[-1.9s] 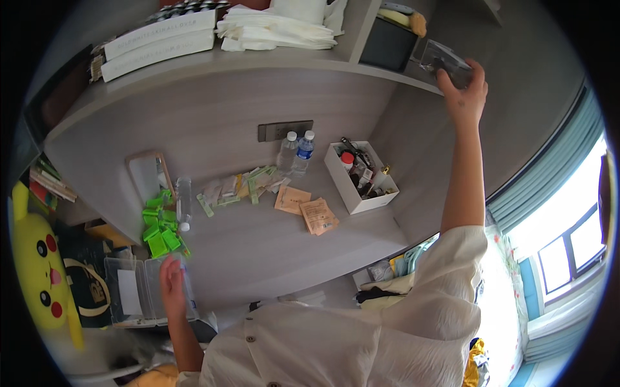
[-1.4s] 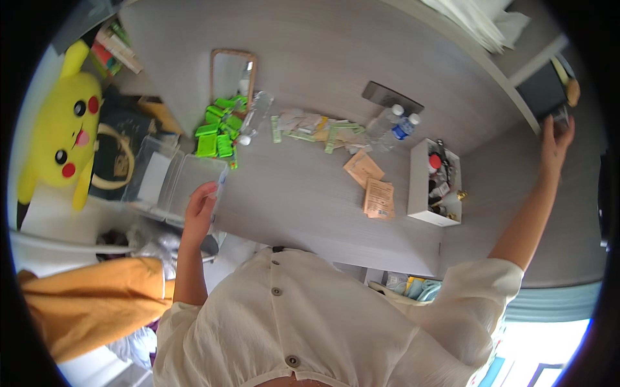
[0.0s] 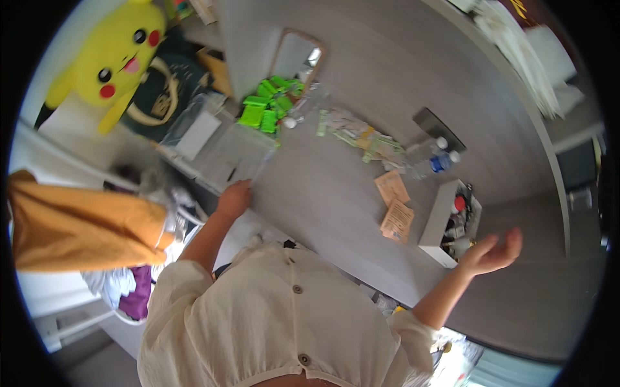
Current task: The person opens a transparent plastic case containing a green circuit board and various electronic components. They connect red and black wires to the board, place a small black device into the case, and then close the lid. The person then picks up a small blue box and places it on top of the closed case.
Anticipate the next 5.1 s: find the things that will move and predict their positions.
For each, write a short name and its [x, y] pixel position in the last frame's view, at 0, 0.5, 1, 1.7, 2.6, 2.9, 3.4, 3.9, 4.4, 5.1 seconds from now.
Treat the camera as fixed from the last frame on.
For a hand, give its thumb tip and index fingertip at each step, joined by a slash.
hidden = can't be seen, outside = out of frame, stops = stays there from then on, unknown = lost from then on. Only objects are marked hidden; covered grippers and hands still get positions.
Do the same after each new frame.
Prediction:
transparent hinged plastic case: [219, 148] [247, 177] [249, 183] [305, 176] [328, 175] [321, 167] stops
square green circuit board: [252, 116] [252, 116] [252, 116] [252, 116] [253, 117] [257, 116] [306, 180] [298, 179] [296, 170] [294, 159]
left hand: [248, 192]/[250, 182] [267, 224]/[272, 211] [222, 205]/[221, 200] [273, 169]/[270, 159] [264, 132]/[255, 105] [264, 128]/[254, 100] [302, 172]/[313, 178] [298, 170]/[301, 171] [293, 160]/[294, 150] [243, 138]/[247, 131]
right hand: [497, 235]/[514, 237] [318, 221]/[315, 201] [300, 207]/[301, 197] [321, 236]/[327, 229] [337, 232]/[353, 221] [332, 228]/[345, 213] [303, 206]/[313, 179] [305, 192]/[312, 176] [295, 176]/[297, 162] [296, 176]/[298, 166]

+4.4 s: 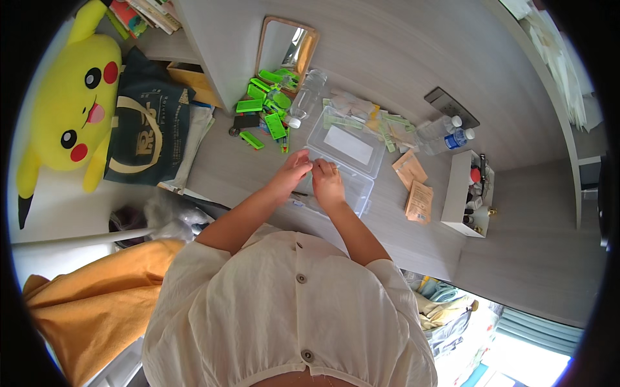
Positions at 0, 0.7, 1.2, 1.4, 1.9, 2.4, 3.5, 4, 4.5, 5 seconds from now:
square green circuit board: [314, 175] [308, 160] stops
narrow green circuit module: [251, 140] [253, 144] [311, 174] [334, 173] [335, 172] [333, 171] hidden hidden [339, 172] [339, 172]
green circuit module with terminals: [275, 126] [275, 126] [275, 126] [275, 126] [277, 125] [278, 119] [339, 174] [340, 174] [353, 181] [356, 192]
left hand: [309, 164]/[307, 150] [246, 147]/[248, 138] [301, 176]/[306, 169] [299, 165]/[304, 156] [273, 138]/[276, 133] [278, 130]/[277, 123] [301, 180]/[303, 177] [291, 158]/[295, 151] [280, 150]/[283, 144] [287, 161]/[286, 153]
right hand: [313, 177]/[312, 163] [312, 176]/[313, 166] [311, 185]/[317, 169] [338, 179]/[345, 172] [341, 177]/[351, 176] [335, 190]/[343, 178] [355, 188]/[356, 174] [356, 191]/[356, 176] [364, 194]/[366, 191] [349, 202]/[355, 195]

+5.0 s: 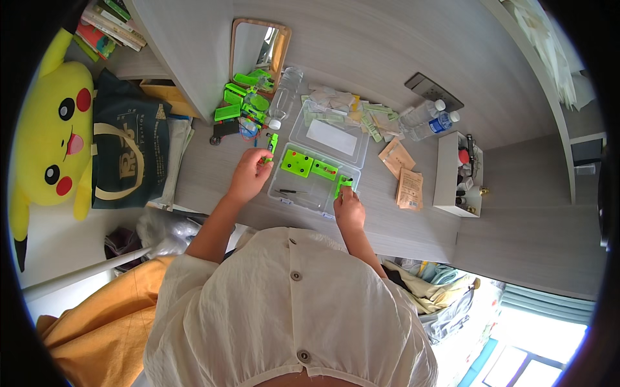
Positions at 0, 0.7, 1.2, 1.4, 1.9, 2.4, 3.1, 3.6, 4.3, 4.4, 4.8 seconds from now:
green switch module: [271, 147] [334, 186] [333, 191] stops
green circuit board with many terminals: [227, 112] [227, 112] [227, 112] [232, 112] [251, 119] [299, 189] [292, 188] [292, 188] [298, 187] [298, 188] [293, 188]
small black rectangular device: [226, 128] [226, 128] [226, 128] [226, 128] [226, 128] [226, 128] [226, 128] [264, 158] [317, 201] [312, 198] [319, 197]
left hand: [271, 164]/[269, 156] [325, 203]/[329, 197] [276, 134]/[277, 125] [231, 122]/[228, 110] [244, 124]/[244, 122] [297, 174]/[296, 171] [258, 156]/[257, 147] [246, 140]/[247, 131] [291, 196]/[291, 190] [291, 191]/[290, 186] [221, 152]/[214, 144]
right hand: [339, 197]/[344, 189] [339, 199]/[341, 196] [348, 206]/[351, 200] [342, 209]/[345, 200] [340, 208]/[342, 198] [302, 196]/[309, 177] [309, 190]/[313, 184] [319, 194]/[320, 186] [322, 204]/[324, 199] [320, 201]/[319, 196] [333, 197]/[343, 178]

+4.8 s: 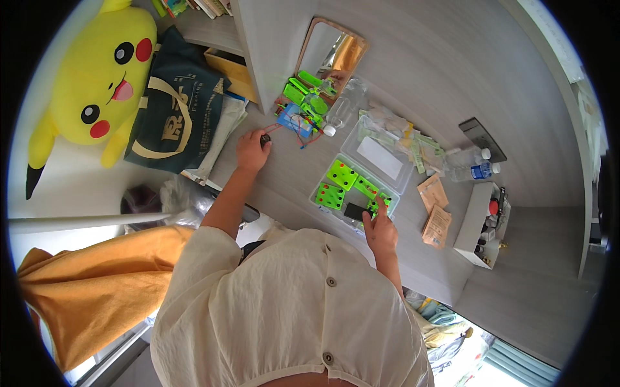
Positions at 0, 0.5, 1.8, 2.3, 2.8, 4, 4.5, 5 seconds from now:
small round compass: [264, 139] [327, 176] [350, 198] [350, 198] [350, 198] [350, 198] hidden hidden
red and black wires: [308, 135] [308, 135] [306, 135] [321, 144] [357, 199] stops
small green component: hidden hidden hidden hidden [314, 129] [313, 141] [352, 186] [349, 190]
left hand: [268, 142]/[263, 132] [326, 182]/[330, 167] [299, 135]/[293, 125] [309, 139]/[315, 136] [335, 184]/[338, 175] [314, 147]/[313, 135] [345, 191]/[355, 182] [340, 189]/[346, 187]
right hand: [366, 215]/[380, 199] [373, 219]/[378, 208] [367, 220]/[370, 214] [367, 217]/[368, 213] [375, 225]/[377, 222] [374, 228]/[375, 224] [369, 229]/[370, 224] [366, 226]/[367, 222]

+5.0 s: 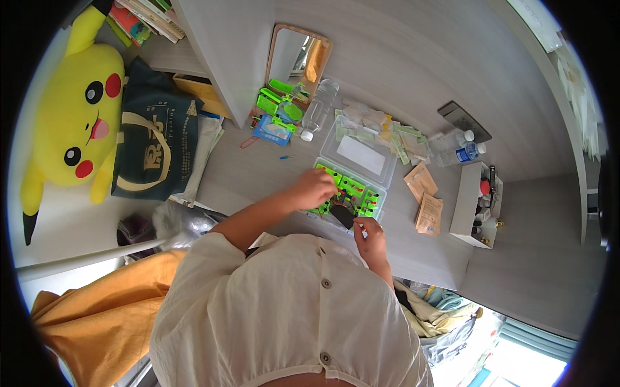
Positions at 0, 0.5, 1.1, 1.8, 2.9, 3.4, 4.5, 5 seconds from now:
narrow green circuit module: [284, 124] [287, 129] [344, 195] [345, 196] hidden hidden hidden hidden
green module with round part: [290, 112] [290, 112] [290, 112] [287, 106] [337, 207] [345, 202] stops
green battery holder: [266, 104] [266, 104] [266, 104] [266, 104] [266, 104] [266, 104] [264, 101] [328, 173]
left hand: [326, 192]/[332, 189] [279, 129]/[282, 121] [343, 200]/[347, 193] [280, 109]/[278, 90] [337, 195]/[331, 185] [332, 205]/[338, 194] [269, 115]/[265, 108] [319, 173]/[321, 164]
right hand: [356, 226]/[357, 221] [357, 227]/[358, 223] [357, 224]/[359, 220] [362, 223]/[380, 211] stops

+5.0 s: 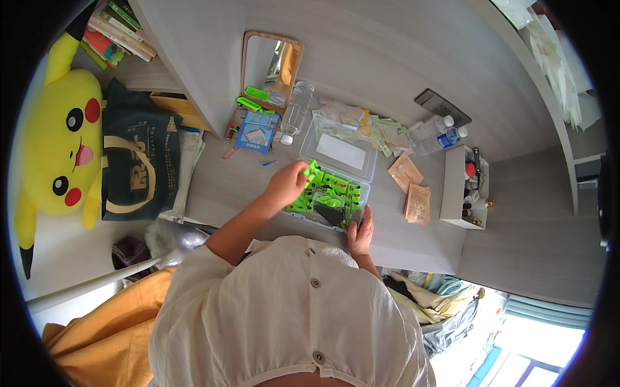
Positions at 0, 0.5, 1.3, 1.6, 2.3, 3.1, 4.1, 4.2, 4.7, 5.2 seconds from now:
green battery holder: [312, 174] [310, 182] [309, 187] [309, 187] [309, 187] [309, 187] [309, 187] [309, 187] hidden hidden
green battery holder: [249, 104] [249, 104] [250, 103] [263, 99] [334, 185] [330, 185] [330, 185] [330, 185] hidden hidden
small green plastic piece: hidden hidden hidden [270, 111] [270, 111] [267, 113] [268, 118] [275, 121] [323, 185] hidden
left hand: [302, 175]/[304, 166] [312, 191]/[310, 183] [260, 111]/[261, 103] [260, 107]/[260, 101] [331, 183]/[339, 178] [262, 114]/[262, 109] [267, 123]/[266, 116] [275, 130]/[274, 123] [321, 192]/[324, 183] [309, 199]/[313, 179]

